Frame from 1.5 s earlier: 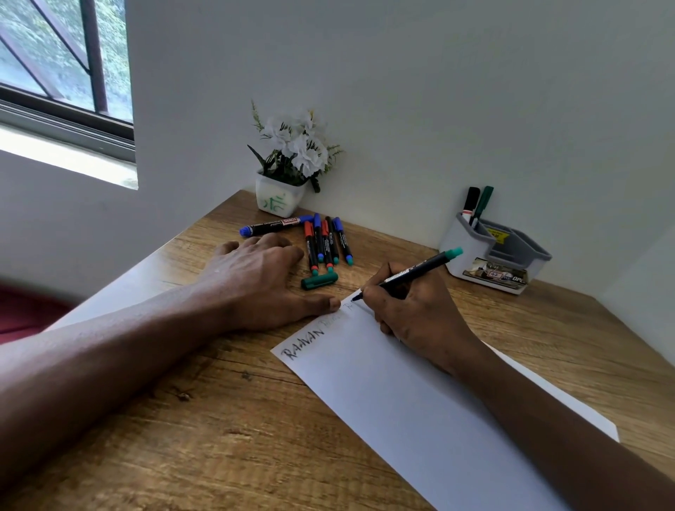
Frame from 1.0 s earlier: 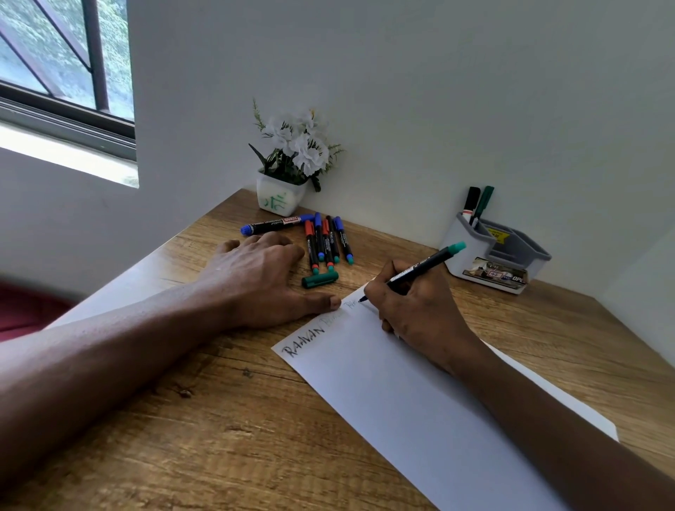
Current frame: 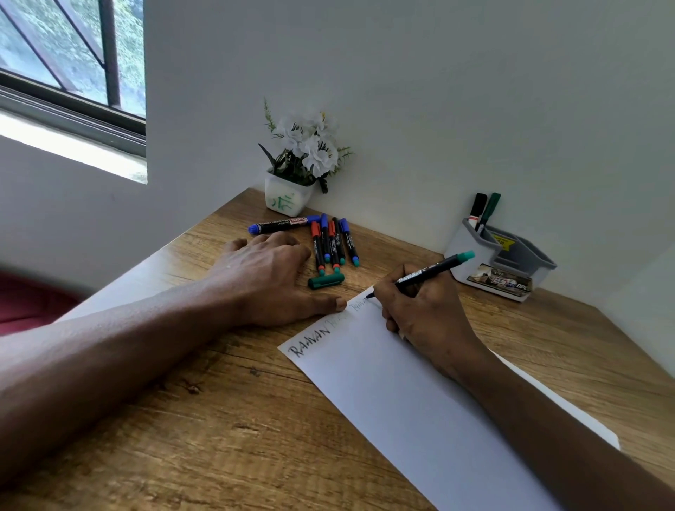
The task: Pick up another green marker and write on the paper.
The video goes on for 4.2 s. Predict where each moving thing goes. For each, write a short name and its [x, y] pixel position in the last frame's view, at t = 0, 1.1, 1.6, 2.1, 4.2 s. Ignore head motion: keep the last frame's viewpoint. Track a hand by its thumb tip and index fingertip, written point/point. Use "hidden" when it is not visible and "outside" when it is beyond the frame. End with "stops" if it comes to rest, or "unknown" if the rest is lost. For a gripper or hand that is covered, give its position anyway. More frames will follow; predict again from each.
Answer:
green marker: [421, 274] [429, 279] [434, 277] [407, 277] [487, 216]
green marker cap: [326, 280] [344, 269] [350, 269] [355, 279] hidden
left hand: [348, 297]/[314, 249] [328, 270]/[334, 263] [337, 272]/[337, 264] [342, 284]/[344, 275] [355, 312]/[329, 248]
right hand: [380, 285]/[383, 295] [397, 273]/[390, 267] [400, 271]/[403, 270] [381, 276]/[383, 271] [487, 222]/[491, 201]

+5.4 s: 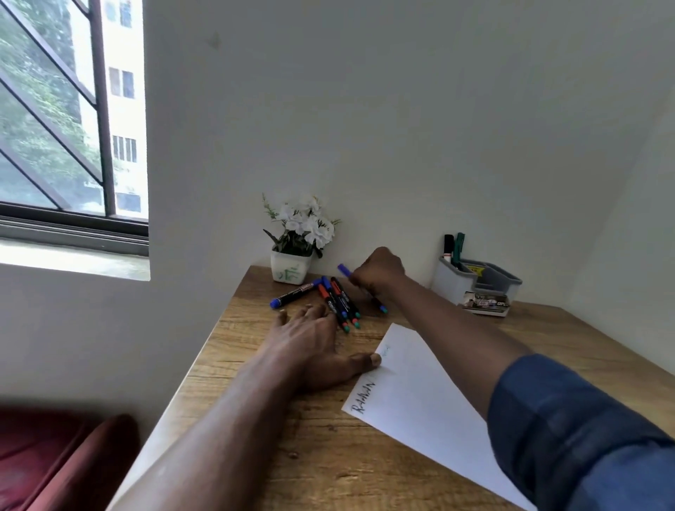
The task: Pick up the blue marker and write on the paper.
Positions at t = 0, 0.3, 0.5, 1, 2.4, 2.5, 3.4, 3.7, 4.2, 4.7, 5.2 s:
blue marker: [363, 289] [397, 262] [400, 314] [429, 345] [439, 317] [437, 316] [437, 309] [437, 308] [437, 307] stops
blue marker cap: [345, 271] [377, 249] [377, 311] [403, 342] [351, 341] stops
left hand: [380, 355]/[339, 306] [379, 335]/[341, 284] [392, 331]/[390, 276] [409, 341]/[407, 330] [392, 352]/[331, 311] [391, 351]/[332, 314] [392, 348]/[336, 312] [393, 350]/[334, 313] [385, 352]/[335, 311] [385, 353]/[334, 311] [390, 352]/[334, 311]
right hand: [350, 281]/[362, 274] [391, 264]/[385, 253] [403, 317]/[388, 300] [435, 350]/[408, 330] [407, 332]/[399, 327] [406, 335]/[402, 335] [405, 327]/[413, 336] [405, 326]/[415, 334] [405, 325]/[414, 331] stops

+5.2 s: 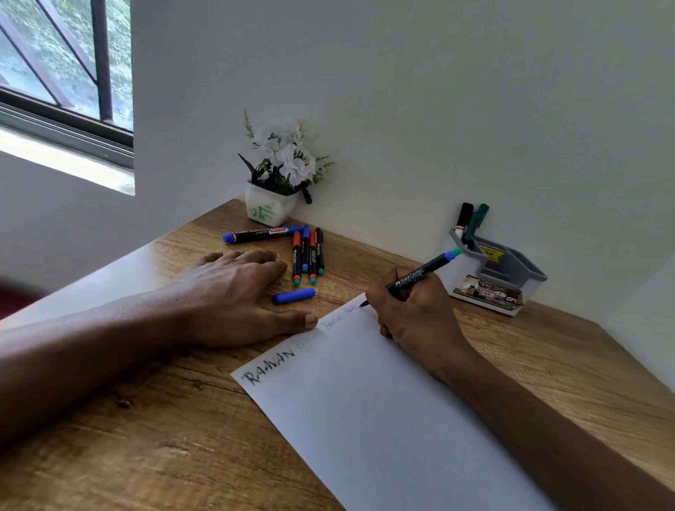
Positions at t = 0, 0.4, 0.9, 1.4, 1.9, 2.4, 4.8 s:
blue marker: [413, 276] [414, 277] [429, 275] [412, 290] [406, 293] [391, 279] hidden
blue marker cap: [293, 296] [293, 296] [297, 294] [305, 286] [311, 290] [328, 286] hidden
left hand: [316, 315]/[291, 260] [318, 314]/[289, 260] [322, 303]/[305, 263] [297, 284]/[313, 274] [303, 286]/[319, 284] [320, 285]/[334, 281] [313, 301]/[301, 256]
right hand: [369, 289]/[378, 301] [370, 289]/[381, 301] [386, 277]/[383, 285] [385, 285]/[366, 282] [378, 286]/[362, 286] [359, 280]/[356, 280] [480, 208]/[485, 196]

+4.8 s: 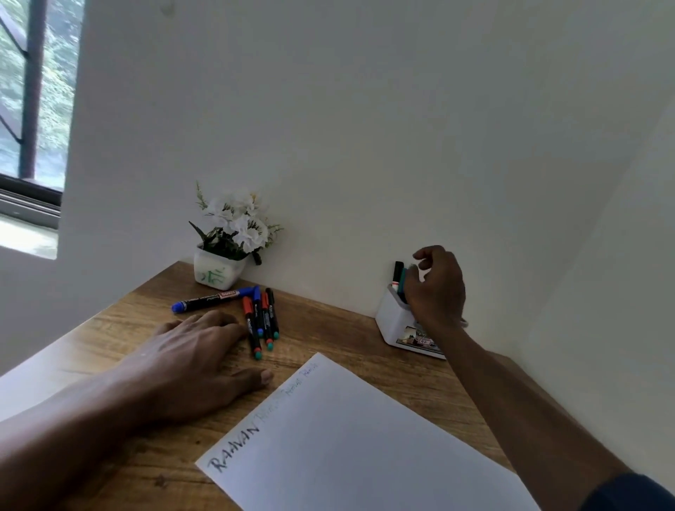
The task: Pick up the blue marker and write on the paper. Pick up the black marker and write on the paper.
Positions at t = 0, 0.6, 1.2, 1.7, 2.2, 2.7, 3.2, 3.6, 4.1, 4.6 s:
black marker: [272, 313] [276, 312] [319, 286] [318, 362] [363, 352] [355, 345] [360, 373] [327, 407] [318, 392] [322, 391]
black marker cap: hidden hidden [291, 274] [282, 345] [268, 358] [254, 366] stops
left hand: [280, 372]/[259, 323] [273, 369]/[257, 321] [273, 344]/[261, 266] [286, 347]/[291, 338] [256, 364]/[262, 351] [265, 389]/[245, 351] [262, 406]/[248, 343] [263, 404]/[251, 349] stops
right hand: [413, 269]/[416, 259] [273, 304]/[281, 299] [313, 289]/[302, 275] [306, 361]/[308, 362] [359, 358]/[348, 316] [349, 381]/[332, 343] [321, 356]/[297, 365] [269, 445]/[268, 441] [260, 434]/[270, 444] [265, 436]/[269, 442]

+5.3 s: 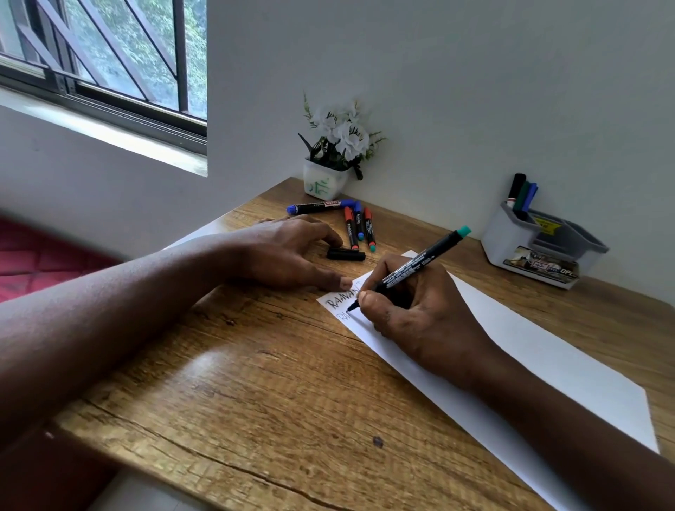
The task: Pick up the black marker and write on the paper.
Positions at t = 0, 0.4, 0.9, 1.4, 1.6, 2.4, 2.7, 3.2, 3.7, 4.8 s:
black marker: [410, 268] [412, 269] [415, 268] [416, 269] [416, 267] [450, 264] [452, 264] [454, 265] [436, 262] [599, 194]
black marker cap: [346, 255] [346, 255] [346, 255] [346, 255] [346, 255] [357, 260] [356, 246] [363, 247] [376, 255] [626, 154]
left hand: [353, 281]/[346, 244] [354, 281]/[345, 243] [354, 280]/[346, 242] [355, 281]/[346, 243] [356, 280]/[346, 242] [349, 258]/[362, 250] [349, 241]/[357, 242] [354, 239]/[359, 244] [363, 251]/[371, 248] unknown
right hand: [353, 293]/[359, 297] [355, 293]/[362, 297] [357, 292]/[362, 297] [361, 291]/[365, 297] [364, 289]/[366, 295] [419, 249]/[393, 244] [418, 249]/[399, 245] [419, 251]/[402, 247] [408, 251]/[407, 262] [591, 188]/[589, 178]

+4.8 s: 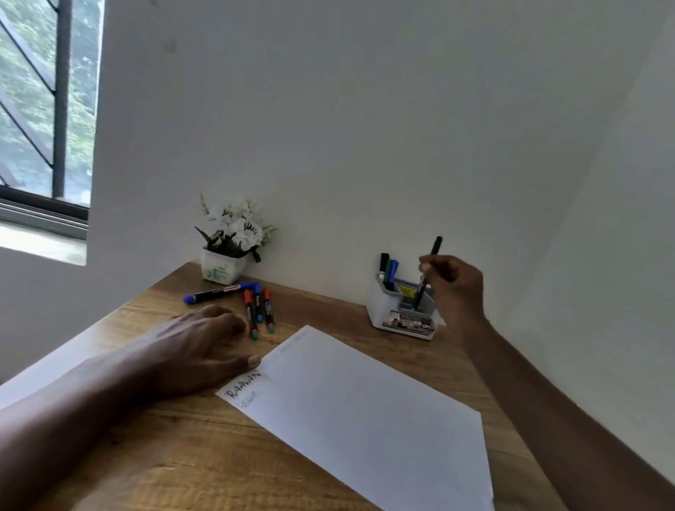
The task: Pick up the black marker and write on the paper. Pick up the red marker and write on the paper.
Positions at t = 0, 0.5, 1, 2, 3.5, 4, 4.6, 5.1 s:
black marker: [427, 273] [440, 267] [438, 272] [434, 283] stops
black marker cap: [437, 247] [449, 247] [445, 257] [437, 277] stops
red marker: [269, 310] [269, 310] [269, 310] [273, 313] [294, 347] [296, 351] [325, 358] [321, 358]
red marker cap: [267, 295] [267, 295] [267, 295] hidden [263, 335] [248, 348] [240, 347] [240, 347]
right hand: [423, 268]/[420, 262] [441, 268]/[453, 238] [431, 272]/[435, 253] [263, 298]/[273, 293] [283, 345]/[283, 344] [300, 347]/[284, 341] [310, 321]/[295, 314] [279, 343]/[263, 361]

